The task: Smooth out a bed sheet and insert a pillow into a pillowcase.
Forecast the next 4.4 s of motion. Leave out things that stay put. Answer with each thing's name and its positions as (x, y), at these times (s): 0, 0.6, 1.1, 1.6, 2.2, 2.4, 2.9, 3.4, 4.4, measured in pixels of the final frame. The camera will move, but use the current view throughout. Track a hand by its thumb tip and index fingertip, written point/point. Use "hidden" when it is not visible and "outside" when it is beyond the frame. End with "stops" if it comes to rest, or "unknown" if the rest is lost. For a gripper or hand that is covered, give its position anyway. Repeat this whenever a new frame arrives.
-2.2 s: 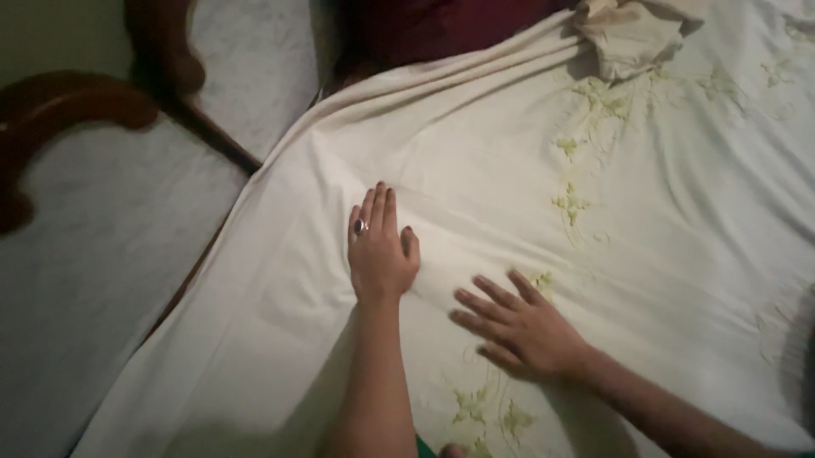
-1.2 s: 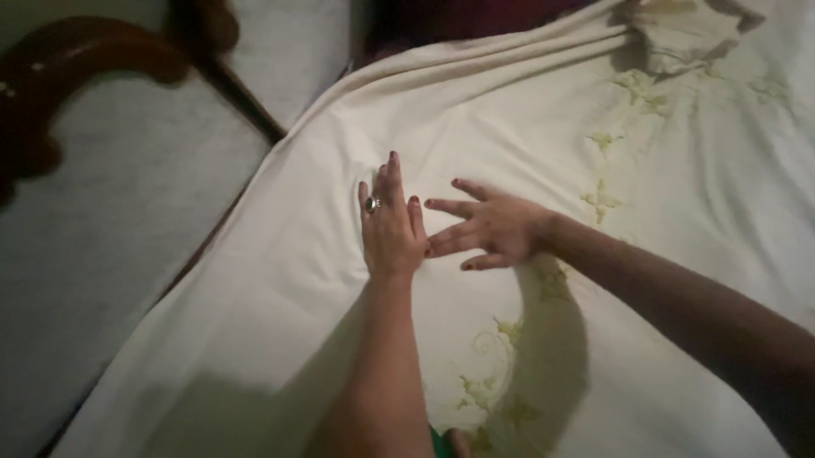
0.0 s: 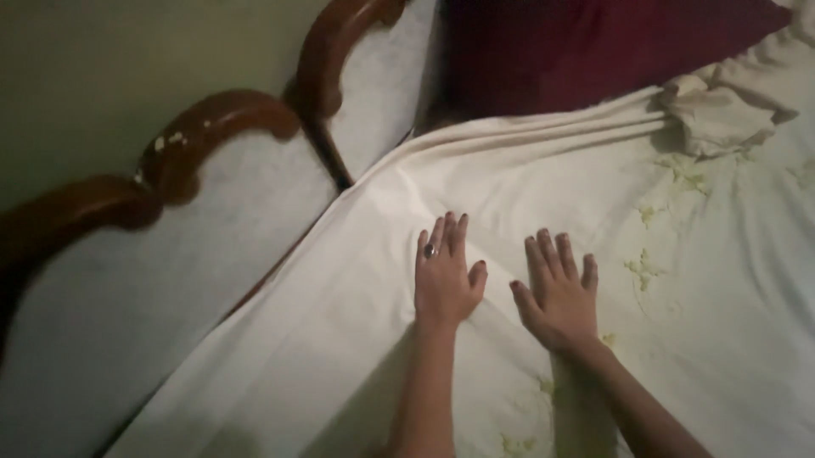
cream embroidered bed sheet: (503, 286) (492, 287) (480, 291) (493, 282) (513, 286) (550, 280) (597, 294) (593, 292) (623, 284)
left hand: (483, 264)/(461, 215) (437, 277)/(422, 236) (431, 279)/(415, 243) (426, 273)/(410, 238) (429, 270)/(418, 234) (429, 270)/(419, 235) (445, 273)/(435, 237) (458, 309)/(451, 276) (577, 371)/(573, 346)
right hand: (516, 285)/(534, 239) (478, 256)/(429, 237) (432, 191)/(411, 157) (598, 222)/(646, 230) (607, 292)/(631, 262) (756, 373)/(813, 383) (480, 280)/(503, 239) (509, 401)/(515, 342) outside/(602, 409)

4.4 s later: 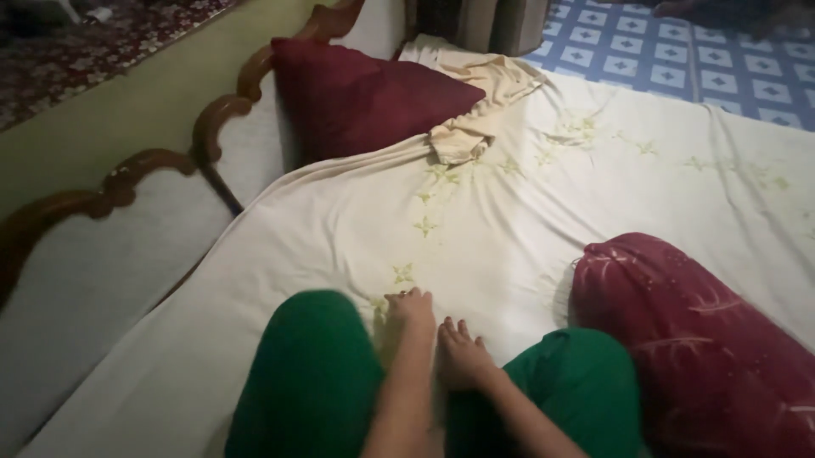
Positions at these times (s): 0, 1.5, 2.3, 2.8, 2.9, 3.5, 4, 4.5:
cream embroidered bed sheet: (439, 242) (439, 242) (347, 300) (341, 288) (342, 288) (345, 291) (349, 294) (338, 287)
left hand: (428, 308)/(426, 295) (416, 230)/(405, 225) (248, 277)/(239, 274) (251, 266)/(248, 247) (277, 265)/(275, 240) (274, 259)/(271, 278) (267, 266)/(265, 270) (255, 250)/(245, 247)
right hand: (444, 371)/(444, 325) (462, 307)/(449, 298) (302, 234)/(301, 229) (300, 219)/(288, 200) (300, 219)/(289, 199) (307, 235)/(300, 227) (314, 220)/(307, 214) (316, 211)/(315, 206)

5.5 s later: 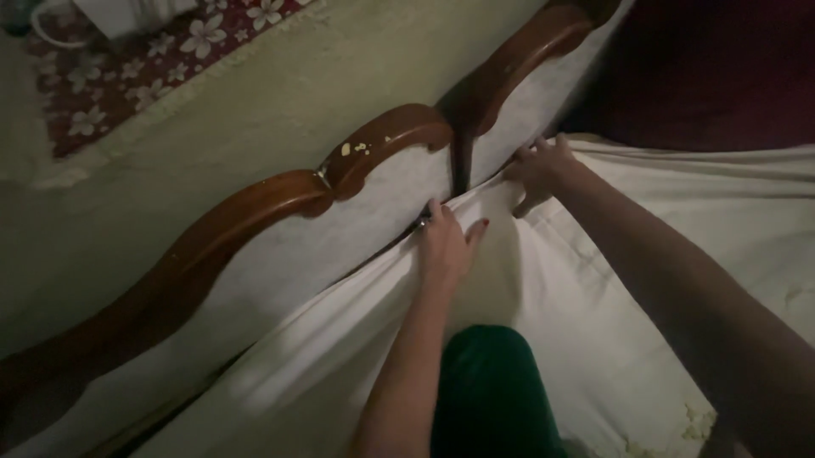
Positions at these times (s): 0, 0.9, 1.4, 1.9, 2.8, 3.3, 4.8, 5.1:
cream embroidered bed sheet: (535, 299) (547, 301) (576, 331) (434, 359) (434, 359) (322, 439) (342, 435) (345, 433)
left hand: (484, 221)/(443, 211) (470, 224)/(445, 202) (415, 298)/(415, 253) (338, 348)/(316, 310) (185, 455)/(173, 410) (239, 427)/(222, 401) (249, 404)/(250, 403) (248, 402)/(242, 402)
right hand: (521, 222)/(502, 177) (517, 216)/(506, 179) (585, 274)/(563, 230) (630, 372)/(591, 300) (374, 377)/(350, 328) (301, 378)/(286, 337) (339, 347)/(339, 318) (343, 353)/(337, 324)

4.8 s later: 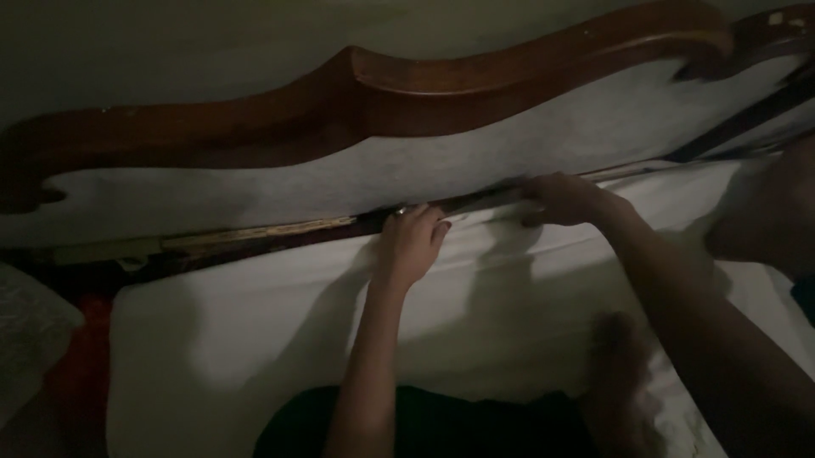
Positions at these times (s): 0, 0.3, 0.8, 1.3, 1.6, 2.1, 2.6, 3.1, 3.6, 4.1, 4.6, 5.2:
cream embroidered bed sheet: (452, 305) (458, 305) (459, 303) (459, 309) (459, 308) (457, 308) (461, 312) (481, 316) (481, 315) (481, 322) (479, 328) (476, 337)
left hand: (448, 223)/(438, 225) (452, 220)/(441, 218) (433, 201)/(435, 199) (445, 232)/(435, 211) (442, 233)/(430, 214) (441, 229)/(417, 231) (432, 223)/(413, 214) (491, 253)/(491, 213) (466, 224)/(472, 207) (512, 255)/(511, 219) (512, 261)/(509, 216) (489, 237)/(488, 203)
right hand: (525, 223)/(524, 200) (528, 230)/(522, 204) (526, 222)/(532, 196) (525, 207)/(522, 188) (508, 226)/(516, 197) (488, 236)/(521, 219) (502, 216)/(521, 189) (558, 215)/(578, 187) (514, 269)/(497, 233) (548, 244)/(549, 199) (501, 239)/(520, 205) (474, 266)/(476, 227)

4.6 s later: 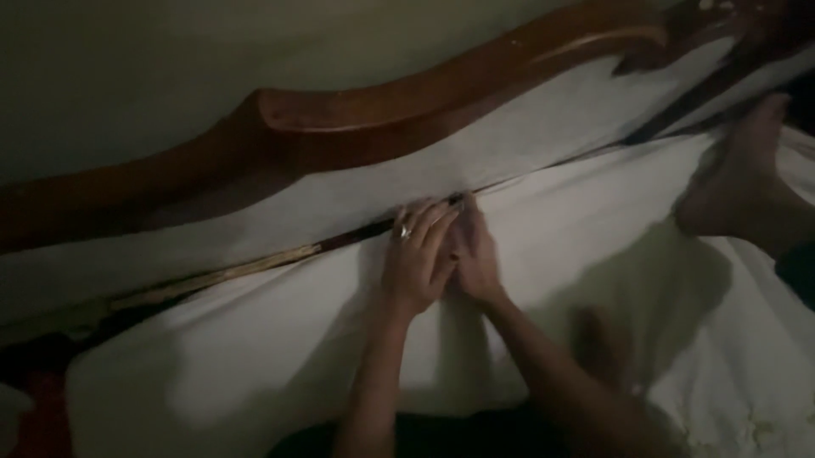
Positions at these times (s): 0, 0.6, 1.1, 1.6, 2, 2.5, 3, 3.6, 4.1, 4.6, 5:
cream embroidered bed sheet: (452, 324) (447, 336) (418, 332) (366, 338) (365, 338) (363, 338) (349, 351) (356, 340) (361, 312) (360, 305) (355, 304)
left hand: (460, 259)/(453, 212) (436, 237)/(431, 201) (405, 238)/(402, 229) (246, 300)/(221, 280) (229, 302)/(214, 307) (197, 305)/(181, 300) (274, 326)/(273, 299) (308, 286)/(302, 249) (272, 269)/(260, 253) (195, 279)/(155, 292) (144, 306)/(117, 315)
right hand: (455, 234)/(470, 196) (430, 267)/(426, 227) (381, 272)/(377, 229) (365, 275)/(366, 229) (351, 267)/(377, 245) (359, 257)/(374, 237) (378, 326)/(356, 304) (345, 291)/(330, 248) (323, 397)/(292, 387) (264, 362)/(241, 325) (173, 338)/(117, 344)

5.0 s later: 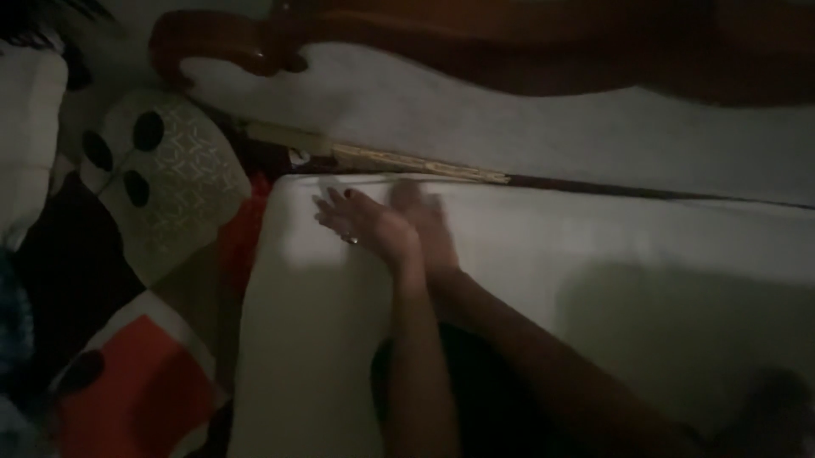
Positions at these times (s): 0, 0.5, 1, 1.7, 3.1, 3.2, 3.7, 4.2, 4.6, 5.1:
cream embroidered bed sheet: (528, 286) (514, 308) (572, 331) (620, 350) (638, 298) (570, 333) (556, 330) (550, 318) (544, 327) (604, 308)
left hand: (365, 190)/(334, 186) (438, 181)/(395, 164) (616, 257)/(614, 191) (645, 322)/(611, 296) (618, 246)/(623, 203) (610, 254)/(615, 211) (568, 247)/(559, 207) (554, 221)/(508, 191) (617, 262)/(615, 249) (752, 382)/(794, 321)
right hand: (355, 227)/(321, 209) (510, 253)/(518, 209) (648, 271)/(646, 223) (744, 254)/(783, 217) (539, 333)/(524, 298) (574, 270)/(584, 237) (553, 275)/(557, 227) (609, 257)/(630, 213) (571, 329)/(569, 289) (795, 319)/outside

